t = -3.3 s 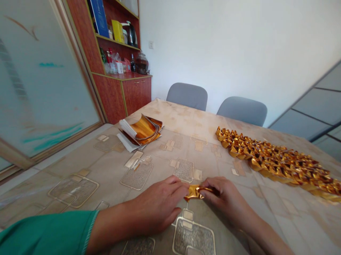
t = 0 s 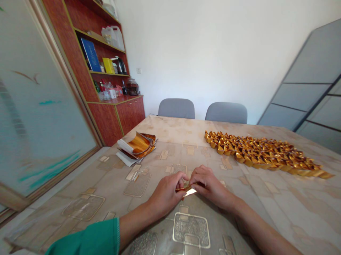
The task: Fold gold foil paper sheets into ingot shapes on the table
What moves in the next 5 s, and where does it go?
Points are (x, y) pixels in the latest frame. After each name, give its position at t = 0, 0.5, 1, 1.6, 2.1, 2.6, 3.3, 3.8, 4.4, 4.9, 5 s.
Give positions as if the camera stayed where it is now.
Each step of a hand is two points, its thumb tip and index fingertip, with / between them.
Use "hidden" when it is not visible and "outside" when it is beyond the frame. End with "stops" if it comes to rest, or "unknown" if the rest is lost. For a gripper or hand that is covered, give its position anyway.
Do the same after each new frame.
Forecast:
gold foil paper sheet: (188, 189) (192, 182) (189, 179) (188, 183) (183, 176) (182, 171) (187, 179) (183, 177) (184, 172) stops
left hand: (184, 192)/(188, 185) (185, 182)/(183, 188) (187, 177)/(184, 183) (190, 179)/(185, 185) (185, 172)/(182, 177) (181, 169)/(178, 172) (186, 177)/(184, 176) (184, 174)/(179, 171) (186, 177)/(182, 176) (187, 178)/(185, 175) (187, 179)/(185, 175)
right hand: (190, 185)/(192, 189) (199, 175)/(201, 180) (192, 177)/(192, 178) (193, 178)/(192, 183) (187, 185)/(187, 190) (183, 189)/(185, 188) (190, 187)/(183, 185) (192, 190)/(184, 188) (190, 176)/(192, 184) (188, 177)/(191, 184) (188, 178)/(191, 184)

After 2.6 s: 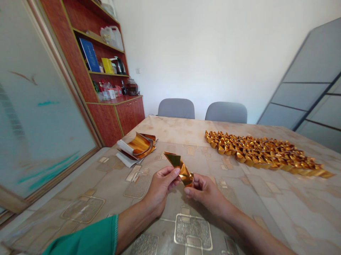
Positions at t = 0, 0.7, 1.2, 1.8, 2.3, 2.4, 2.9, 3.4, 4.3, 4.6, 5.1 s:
gold foil paper sheet: (183, 171) (188, 180) (184, 177) (185, 173) (184, 173) (184, 173) (184, 174) (181, 176) (181, 174) stops
left hand: (182, 169)/(179, 172) (187, 177)/(185, 177) (185, 174)/(180, 171) (188, 177)/(183, 177) (188, 179)/(186, 176) (189, 180)/(186, 176) (189, 179)/(188, 175) (186, 179)/(183, 177) (186, 176)/(182, 174) stops
right hand: (184, 189)/(186, 189) (192, 188)/(184, 186) (193, 191)/(185, 189) (191, 176)/(194, 185) (189, 178)/(192, 184) (189, 178)/(193, 184) (186, 181)/(191, 182) (189, 179)/(193, 182) (192, 177)/(194, 181) (192, 178)/(193, 180) (188, 180)/(190, 186)

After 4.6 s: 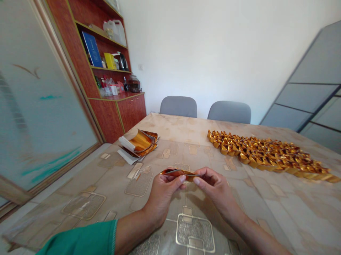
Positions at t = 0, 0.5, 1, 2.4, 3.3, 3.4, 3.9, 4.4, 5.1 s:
gold foil paper sheet: (183, 174) (184, 173) (186, 175) (190, 190) (189, 191) (189, 191) (188, 178) (189, 176) (190, 176)
left hand: (189, 176)/(184, 174) (189, 177)/(185, 174) (189, 178)/(183, 170) (193, 184)/(193, 186) (187, 182)/(184, 181) (187, 182)/(183, 181) (190, 180)/(182, 180) (191, 181)/(182, 179) (191, 179)/(185, 180)
right hand: (195, 178)/(195, 180) (191, 180)/(193, 186) (192, 180)/(193, 191) (195, 180)/(196, 180) (193, 194)/(183, 196) (193, 197)/(184, 197) (190, 186)/(191, 191) (194, 180)/(197, 185) (196, 181)/(199, 187)

